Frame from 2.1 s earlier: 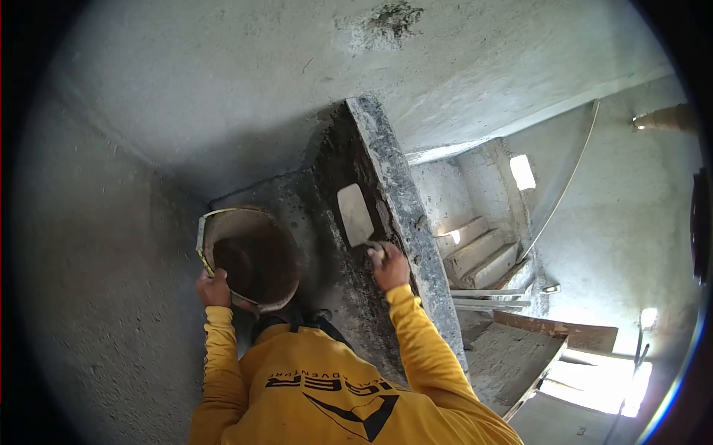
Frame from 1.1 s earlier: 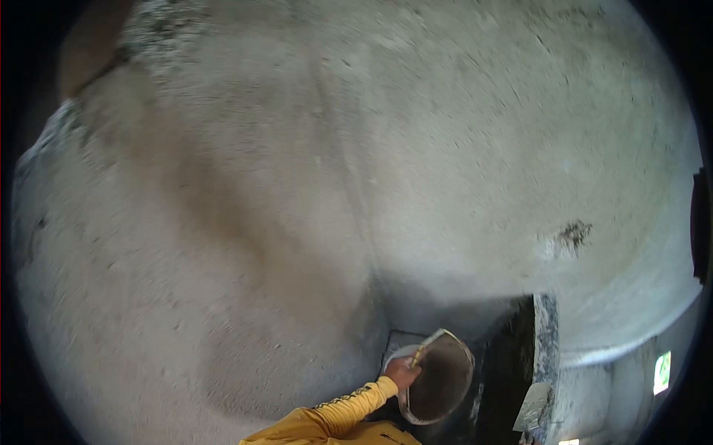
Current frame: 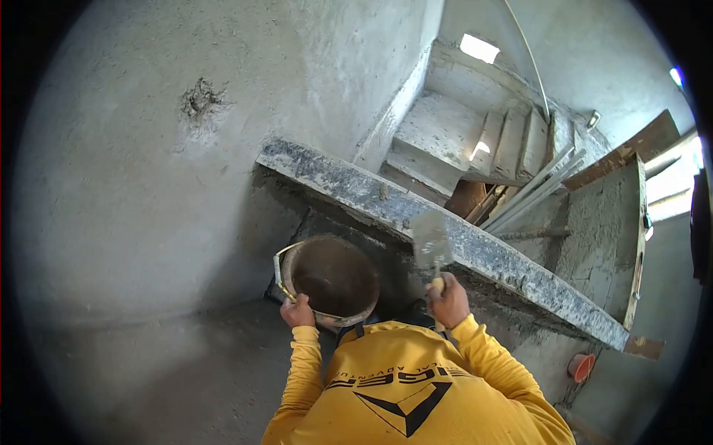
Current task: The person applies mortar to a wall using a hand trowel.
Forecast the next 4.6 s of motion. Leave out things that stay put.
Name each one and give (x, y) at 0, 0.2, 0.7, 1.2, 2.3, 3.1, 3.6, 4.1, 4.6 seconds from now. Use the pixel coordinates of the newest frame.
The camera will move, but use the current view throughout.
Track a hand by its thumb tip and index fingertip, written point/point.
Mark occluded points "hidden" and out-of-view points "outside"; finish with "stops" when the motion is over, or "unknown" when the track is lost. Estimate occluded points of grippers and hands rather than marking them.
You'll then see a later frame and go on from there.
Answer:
mortar-stained bucket: (330, 280) (332, 264) (320, 267) (289, 278) (289, 288) (274, 295) (274, 278) (358, 300) (407, 312)
wooden-handled trowel: (433, 254) (407, 227) (362, 261) (353, 237) (349, 242) (290, 229) (348, 271) (534, 306) (577, 339)
left hand: (302, 294)/(302, 296) (302, 274)/(302, 279) (289, 273)/(289, 274) (262, 288)/(263, 290) (268, 299)/(269, 304) (260, 313)/(264, 319) (234, 286)/(236, 285) (280, 309)/(276, 288) (370, 298)/(370, 293)
right hand: (429, 288)/(436, 282) (411, 269)/(420, 260) (379, 286)/(389, 282) (369, 248)/(380, 245) (371, 257)/(378, 250) (305, 231)/(315, 226) (365, 298)/(376, 289) (509, 347)/(514, 337) (570, 346)/(563, 348)

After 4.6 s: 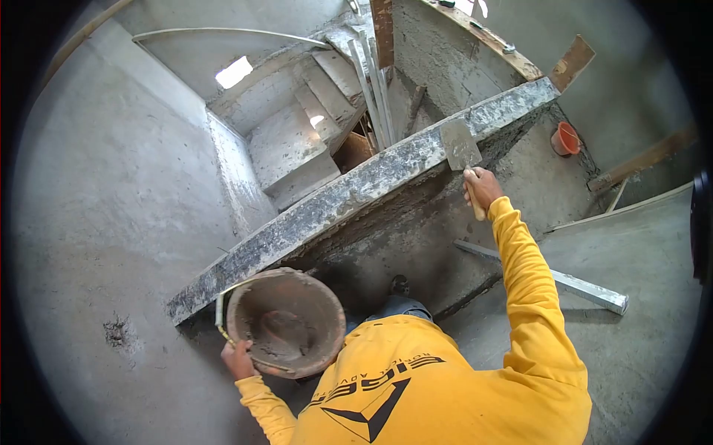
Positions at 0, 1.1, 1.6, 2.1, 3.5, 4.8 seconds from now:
mortar-stained bucket: (285, 323) hidden hidden (236, 251) (244, 250) (254, 274)
wooden-handled trowel: (463, 159) hidden hidden (479, 161) (277, 225) (288, 268)

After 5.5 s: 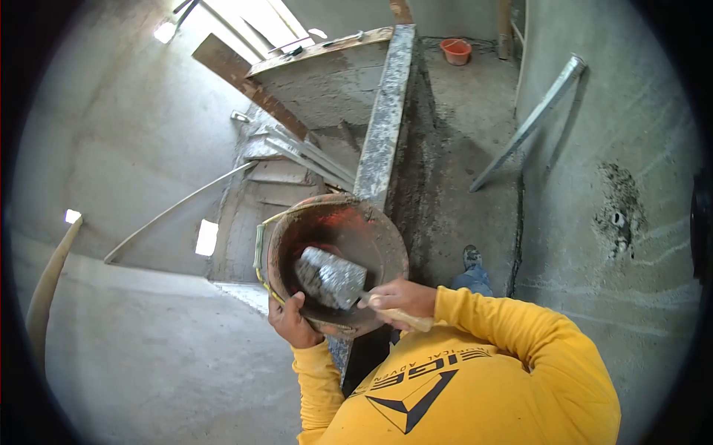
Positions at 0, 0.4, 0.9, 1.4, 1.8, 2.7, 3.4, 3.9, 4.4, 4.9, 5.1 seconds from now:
mortar-stained bucket: (336, 265) (315, 263) (274, 278) (271, 282) (283, 279) (261, 296) (258, 310) (256, 324) (252, 324) (247, 330) (248, 330)
wooden-handled trowel: (346, 287) (422, 212) (487, 171) (450, 168) (424, 149) (403, 199) (399, 254) (390, 271) (457, 263) (408, 264) (414, 289)
left hand: (295, 298)/(284, 276) (268, 297)/(262, 278) (230, 316)/(231, 301) (231, 320)/(231, 310) (241, 309)/(241, 305) (219, 331)/(222, 318) (219, 349)/(220, 336) (218, 361)/(219, 348) (215, 360)/(218, 348) (210, 366)/(212, 354) (213, 366)/(214, 354)
right hand: (373, 303)/(363, 310) (446, 250)/(421, 241) (462, 202)/(471, 189) (449, 192)/(449, 190) (416, 168)/(418, 166) (391, 222)/(392, 222) (386, 271)/(386, 272) (377, 292)/(375, 291) (443, 281)/(442, 275) (384, 299)/(387, 293) (398, 301)/(399, 304)

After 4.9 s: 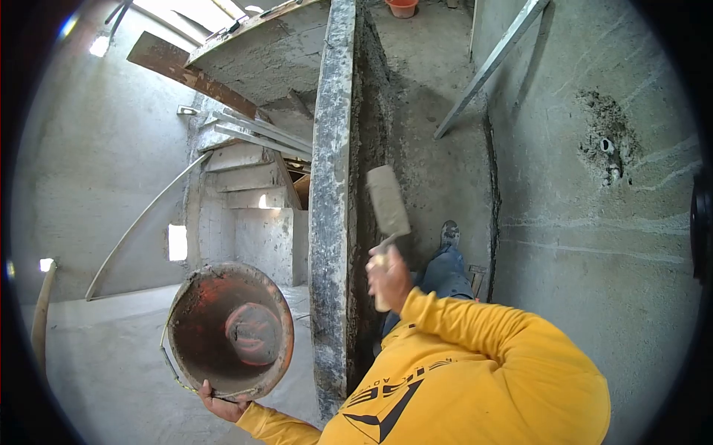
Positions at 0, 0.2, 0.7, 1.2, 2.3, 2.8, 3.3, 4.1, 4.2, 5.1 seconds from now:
mortar-stained bucket: (230, 332) (230, 332) (232, 335) (234, 338) (230, 308) (223, 247) (246, 203) (224, 238) (222, 247) (227, 206)
wooden-handled trowel: (389, 219) (400, 246) (360, 241) (359, 230) (424, 140) (381, 81) (379, 54) (368, 97) (368, 106) (386, 67)
right hand: (369, 263)/(372, 256) (385, 263)/(386, 266) (337, 253)/(337, 258) (332, 244)/(334, 250) (422, 153)/(412, 156) (376, 110)/(376, 104) (373, 68)/(379, 70) (358, 120)/(360, 122) (356, 132)/(358, 134) (382, 87)/(387, 87)

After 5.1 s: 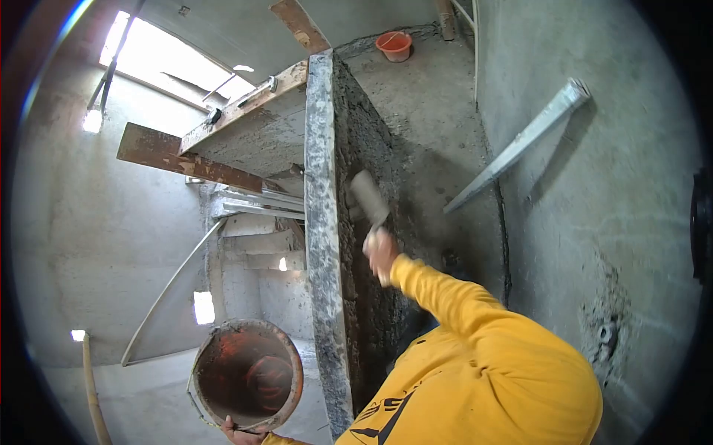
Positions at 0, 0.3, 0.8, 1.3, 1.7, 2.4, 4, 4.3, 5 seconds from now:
mortar-stained bucket: (247, 376) (242, 359) (250, 352) (253, 361) (249, 388) (253, 398) hidden hidden (226, 318)
wooden-handled trowel: (373, 209) (382, 175) (364, 146) (365, 198) (365, 246) (360, 327) hidden hidden (357, 156)
left hand: (225, 421)/(223, 411) (218, 409)/(217, 396) (224, 397)/(221, 395) (224, 404)/(225, 393) (226, 430)/(225, 419) (236, 436)/(234, 425) unknown
right hand: (370, 241)/(376, 236) (384, 206)/(389, 206) (360, 169)/(361, 169) (361, 224)/(362, 224) (361, 274)/(365, 273) (358, 352)/(358, 352) unknown

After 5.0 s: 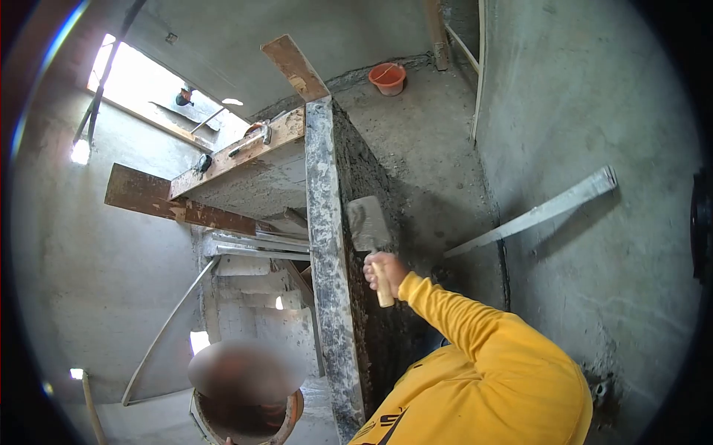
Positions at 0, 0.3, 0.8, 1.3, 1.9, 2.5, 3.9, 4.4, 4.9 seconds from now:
mortar-stained bucket: (246, 400) (246, 413) (241, 392) (250, 397) (247, 397) (242, 389) (229, 334) (224, 293) (223, 253)
wooden-handled trowel: (370, 238) (474, 198) (399, 216) (362, 191) (366, 262) (369, 263) (443, 215) (398, 166) (364, 132)
left hand: (227, 439)/(224, 429) outside/(224, 439) (225, 426)/(221, 424) (228, 440)/(225, 430) (225, 437)/(223, 426) (220, 432)/(218, 422) (204, 386)/(206, 371) unknown
right hand: (371, 254)/(371, 260) (431, 218)/(430, 222) (396, 246)/(401, 251) (358, 212)/(362, 219) (368, 285)/(372, 292) (379, 279)/(381, 270) (432, 198)/(435, 201) unknown

